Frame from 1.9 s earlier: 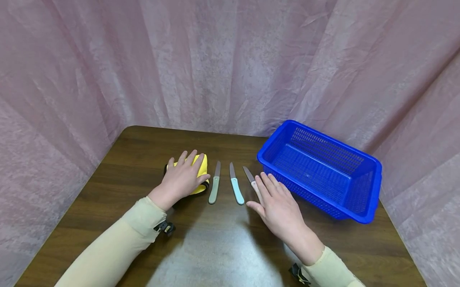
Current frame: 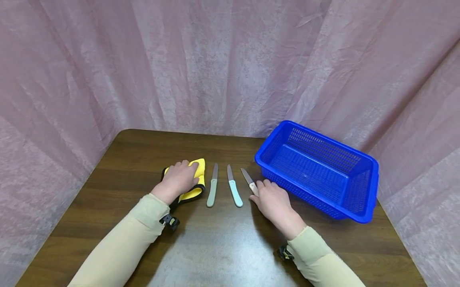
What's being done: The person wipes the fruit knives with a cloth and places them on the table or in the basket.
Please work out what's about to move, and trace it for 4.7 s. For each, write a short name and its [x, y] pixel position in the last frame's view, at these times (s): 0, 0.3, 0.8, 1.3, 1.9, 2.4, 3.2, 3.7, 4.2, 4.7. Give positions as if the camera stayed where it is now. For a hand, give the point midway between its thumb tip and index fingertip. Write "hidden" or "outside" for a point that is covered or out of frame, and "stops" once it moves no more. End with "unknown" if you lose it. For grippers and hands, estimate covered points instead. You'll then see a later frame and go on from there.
yellow cloth with black trim: [188, 179] [186, 179] [186, 179] [184, 179] [183, 173] [189, 170] [207, 167] [219, 169] [222, 173] [222, 173]
cream-handled fruit knife: [252, 185] [253, 186] [254, 188] [258, 189] [260, 186] [260, 180] [256, 169] [253, 169] stops
left hand: [196, 173] [194, 171] [197, 176] [194, 173] [192, 164] [201, 160] [220, 160] [231, 166] [235, 173] [234, 173]
right hand: [253, 193] [255, 193] [261, 196] [263, 196] [265, 192] [265, 185] [260, 175] [256, 175] stops

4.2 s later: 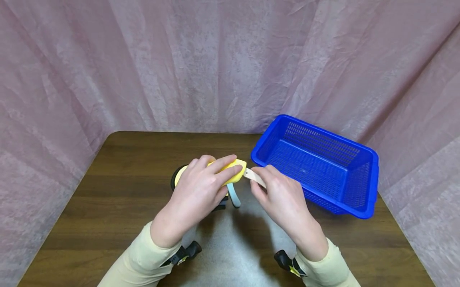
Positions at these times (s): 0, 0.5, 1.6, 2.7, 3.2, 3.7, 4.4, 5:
yellow cloth with black trim: [215, 178] [214, 178] [205, 174] [198, 172] [194, 169] [208, 175] [215, 180] [214, 180]
left hand: [230, 175] [228, 176] [221, 170] [213, 166] [210, 163] [223, 171] [230, 176] [229, 177]

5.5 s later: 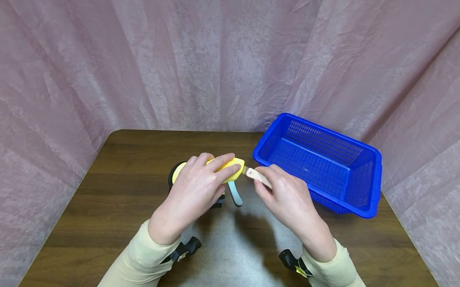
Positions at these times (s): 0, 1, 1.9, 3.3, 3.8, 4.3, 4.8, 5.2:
yellow cloth with black trim: [213, 176] [203, 172] [194, 166] [196, 165] [197, 165] [197, 166] [213, 174] [218, 179]
cream-handled fruit knife: [250, 172] [251, 171] [253, 170] [257, 167] [257, 166] [255, 168] [254, 170] [253, 173]
left hand: [228, 173] [218, 166] [208, 160] [211, 159] [212, 160] [213, 161] [230, 170] [234, 176]
right hand: [253, 178] [254, 177] [256, 174] [254, 172] [260, 169] [257, 172] [255, 175] [253, 177]

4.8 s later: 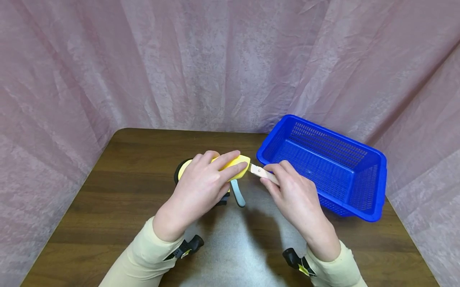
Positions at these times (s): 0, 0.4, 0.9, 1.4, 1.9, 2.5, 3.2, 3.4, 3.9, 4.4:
yellow cloth with black trim: [218, 174] [223, 179] [223, 180] [220, 179] [217, 177] [210, 172] [198, 165] [196, 163] [211, 167] [221, 174]
left hand: [234, 171] [238, 177] [238, 178] [237, 176] [234, 173] [226, 168] [214, 160] [212, 158] [226, 164] [237, 173]

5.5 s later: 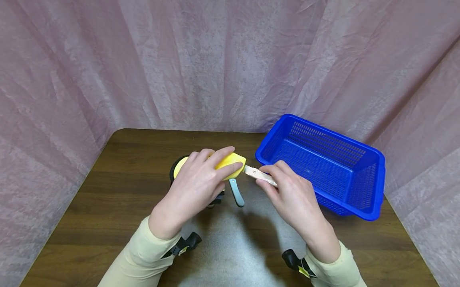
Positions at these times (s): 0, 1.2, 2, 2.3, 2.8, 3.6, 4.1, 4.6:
yellow cloth with black trim: [213, 172] [200, 166] [197, 167] [191, 170] [189, 178] [189, 182] stops
cream-handled fruit knife: [255, 173] [256, 173] [266, 172] [278, 174] [293, 173] [307, 165] [304, 157] [300, 153]
left hand: [229, 172] [217, 163] [212, 164] [206, 165] [203, 171] [204, 175] stops
right hand: [255, 177] [255, 176] [265, 177] [277, 178] [293, 176] [308, 168] [305, 164] [300, 162]

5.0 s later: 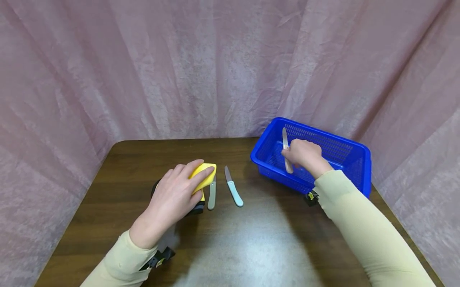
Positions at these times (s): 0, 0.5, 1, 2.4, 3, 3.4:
cream-handled fruit knife: [286, 149] [283, 150] [283, 156] [283, 161] stops
right hand: [286, 159] [281, 157] [283, 163] [286, 160] [282, 153] [277, 153]

